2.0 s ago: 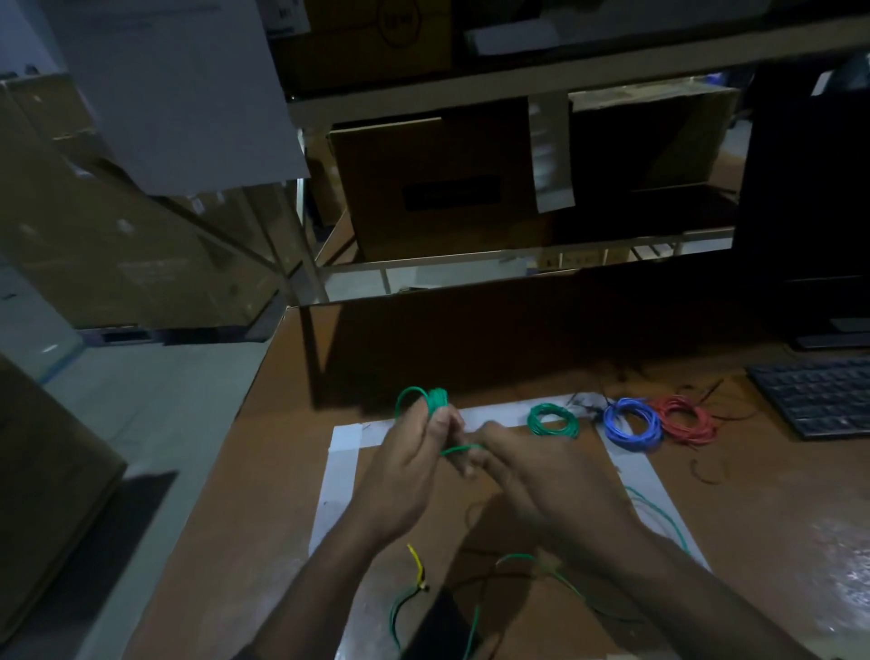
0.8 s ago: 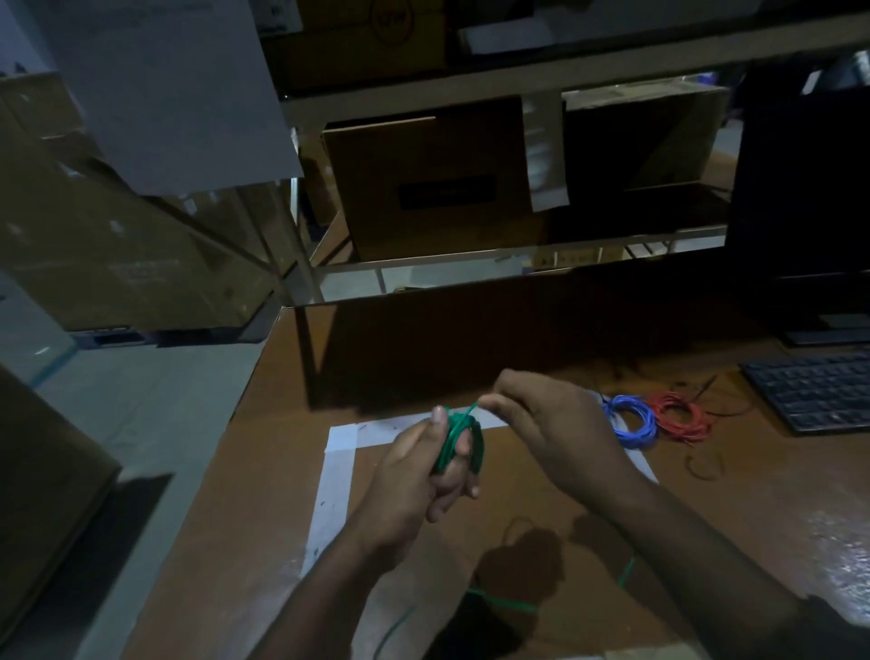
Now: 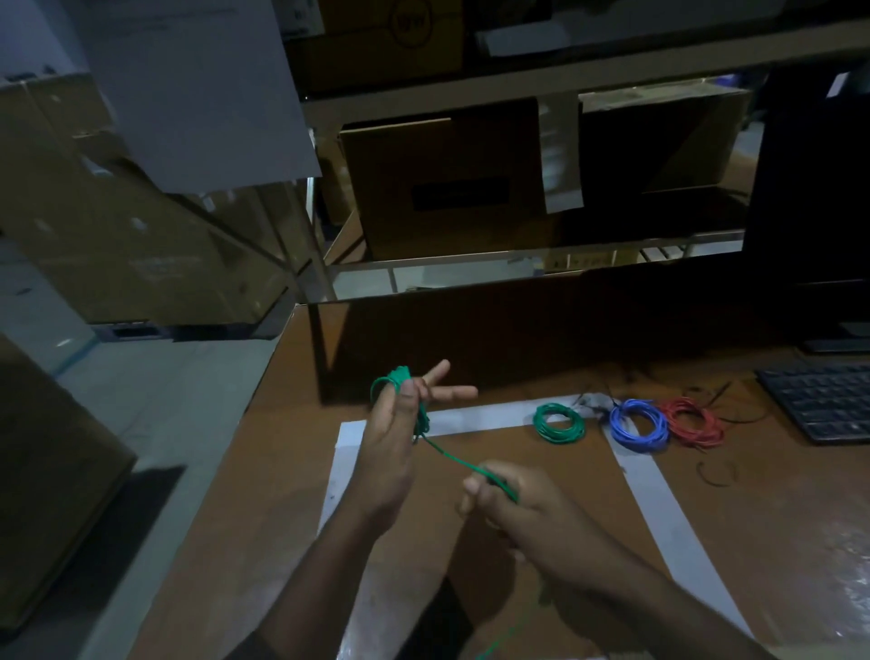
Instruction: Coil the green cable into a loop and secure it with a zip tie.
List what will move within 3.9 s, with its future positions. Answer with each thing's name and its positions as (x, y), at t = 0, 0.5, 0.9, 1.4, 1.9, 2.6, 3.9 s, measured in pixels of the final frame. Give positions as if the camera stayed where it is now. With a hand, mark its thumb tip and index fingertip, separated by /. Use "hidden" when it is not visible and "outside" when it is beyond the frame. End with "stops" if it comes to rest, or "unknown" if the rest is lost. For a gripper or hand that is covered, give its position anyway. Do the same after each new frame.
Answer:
green cable with yellow tag: (405, 395) (490, 441) (427, 398) (478, 438) (404, 380) (473, 430) (466, 429)
left hand: (410, 375)/(456, 386) (468, 411)/(505, 446) (411, 371)/(445, 381) (467, 418)/(497, 451) (405, 363)/(443, 378) (440, 392)/(461, 437) (441, 398)/(445, 444)
right hand: (464, 473)/(465, 505) (505, 364)/(508, 387) (461, 485)/(458, 510) (501, 372)/(502, 389) (448, 507)/(443, 520) (507, 396)/(503, 419) (500, 393)/(473, 366)

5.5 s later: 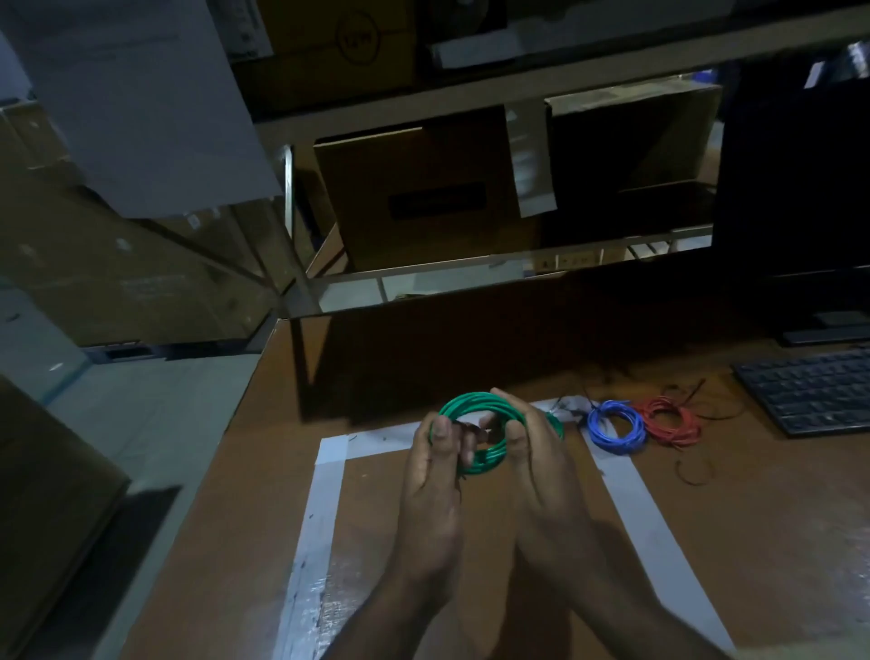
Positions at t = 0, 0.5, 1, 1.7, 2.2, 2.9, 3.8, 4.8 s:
green cable with yellow tag: hidden (544, 478) (590, 477) (561, 471) (525, 459) (524, 473) (508, 471) (633, 477)

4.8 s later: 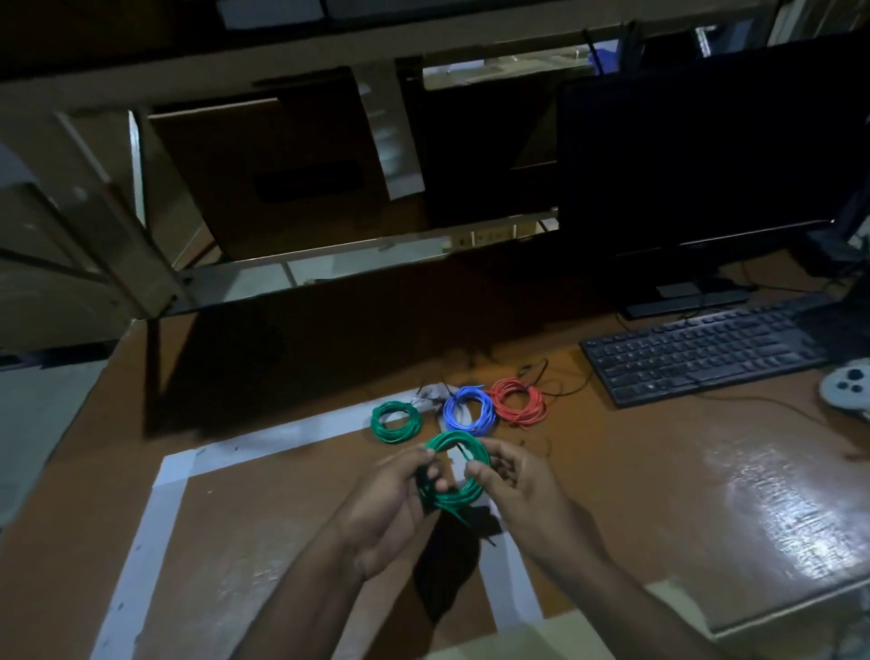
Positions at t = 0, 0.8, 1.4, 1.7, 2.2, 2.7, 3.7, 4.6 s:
green cable with yellow tag: (454, 469) (453, 479) (398, 451) (389, 444) (398, 442) stops
black zip tie: (545, 452) (487, 452) (430, 452) (413, 459) (404, 453) (411, 448) (418, 442) (422, 444)
left hand: (434, 442)/(444, 453) (422, 441)/(438, 476) (367, 421)/(396, 428) (354, 415)/(388, 416) (365, 411)/(396, 417) (376, 417)/(397, 421) (381, 411)/(395, 419) (374, 411)/(389, 427)
right hand: (472, 457)/(462, 440) (533, 456)/(517, 440) (434, 448)/(427, 443) (414, 457)/(408, 451) (401, 464)/(403, 456) (418, 443)/(428, 436) (411, 447)/(418, 434) (415, 448)/(428, 438)

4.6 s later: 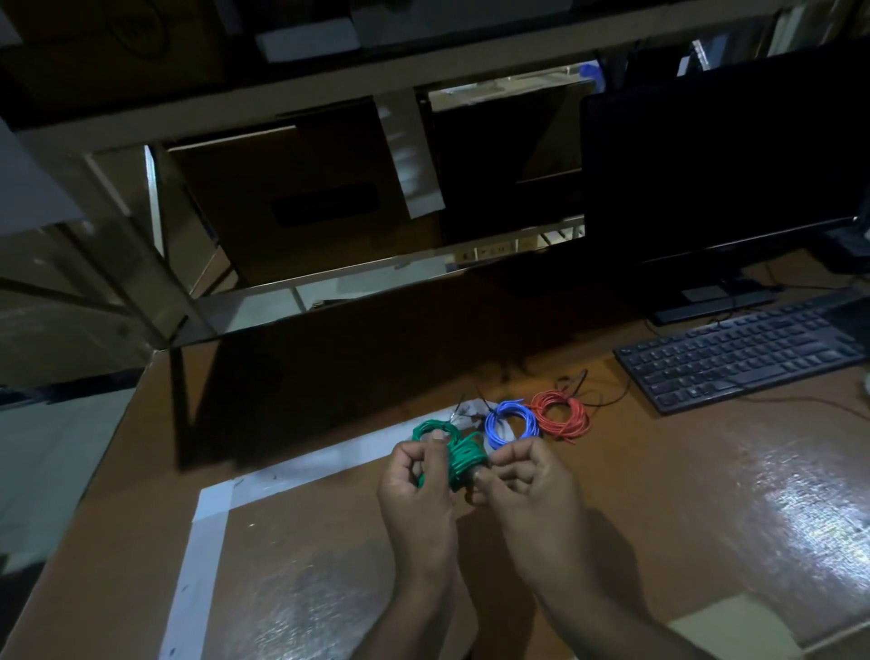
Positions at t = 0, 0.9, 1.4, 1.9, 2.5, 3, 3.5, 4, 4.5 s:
green cable with yellow tag: (464, 459) (469, 458) (478, 475) (482, 470) (484, 474) stops
black zip tie: (476, 463) (478, 445) (483, 448) (496, 444) (499, 446) stops
left hand: (431, 431)/(447, 447) (451, 431)/(469, 423) (464, 442)/(476, 438) (471, 442)/(484, 437) (478, 443)/(490, 437) (482, 445)/(494, 441) (483, 448)/(492, 439) (486, 446)/(498, 440) (487, 445)/(503, 438)
right hand: (475, 468)/(490, 457) (480, 462)/(488, 447) (492, 461)/(491, 442) (510, 454)/(508, 441) (510, 457)/(510, 440) (508, 458)/(508, 443) (507, 458)/(509, 443) (512, 460)/(510, 446) (514, 458)/(511, 442)

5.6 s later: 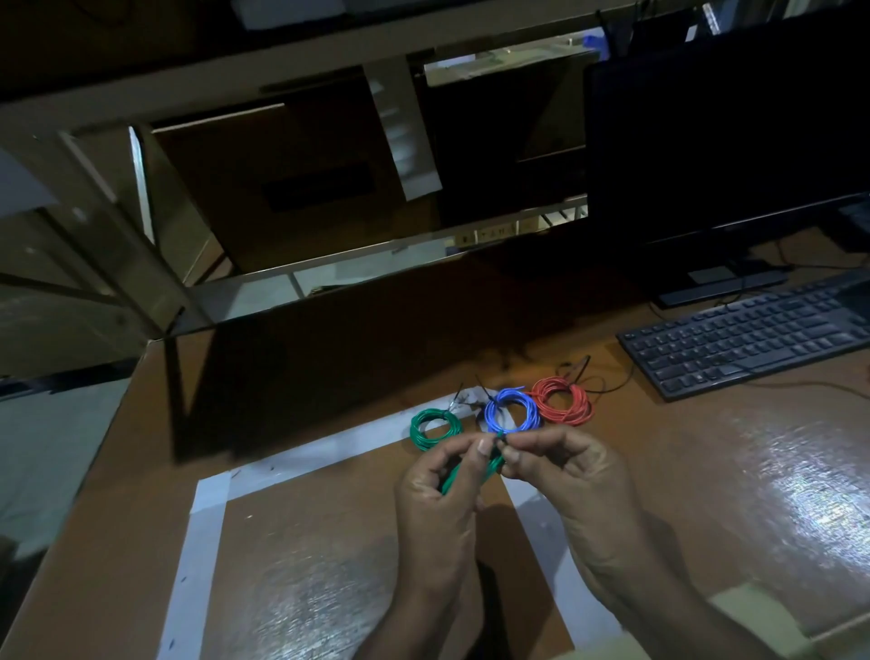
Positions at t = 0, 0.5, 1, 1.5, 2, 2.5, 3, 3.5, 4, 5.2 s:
green cable with yellow tag: (483, 468) (482, 468) (481, 467) (479, 468) (479, 469) (476, 473) (469, 481) (467, 482) (473, 483) (476, 492)
left hand: (482, 439)/(495, 432) (481, 439)/(496, 432) (482, 438)/(494, 431) (482, 436)/(494, 429) (483, 438)/(494, 430) (483, 441)/(496, 436) (484, 444)/(498, 438) (483, 450)/(496, 446) (490, 452)/(498, 447) (487, 468)/(494, 450)
right hand: (508, 452)/(506, 434) (509, 449)/(507, 435) (505, 449)/(511, 432) (508, 450)/(508, 431) (506, 453)/(508, 434) (505, 453)/(505, 436) (500, 452)/(533, 438) (496, 445)/(491, 451) (516, 425)/(507, 439) (508, 433)/(501, 448)

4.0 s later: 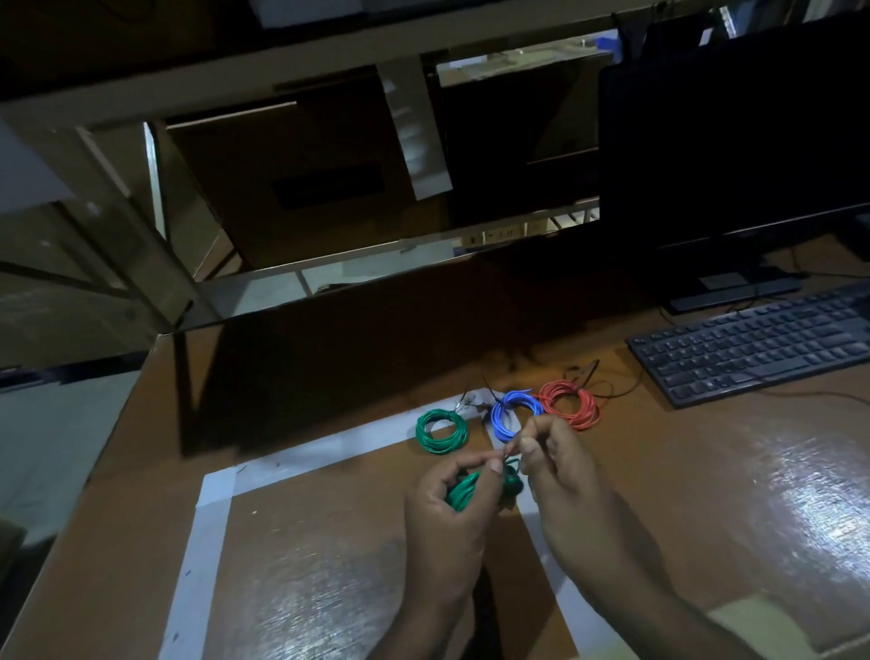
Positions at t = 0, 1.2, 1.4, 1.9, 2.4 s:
green cable with yellow tag: (480, 486) (483, 494) (468, 510) (495, 482) (493, 471)
black zip tie: (518, 445) (515, 452) (491, 478) (494, 449) (490, 439)
left hand: (498, 455)/(505, 450) (494, 470)/(501, 453) (475, 477)/(475, 464) (482, 477)/(471, 462) (459, 483)/(455, 468)
right hand: (525, 428)/(515, 442) (516, 436)/(508, 451) (509, 460)/(507, 450) (512, 467)/(522, 454) (509, 489)/(504, 458)

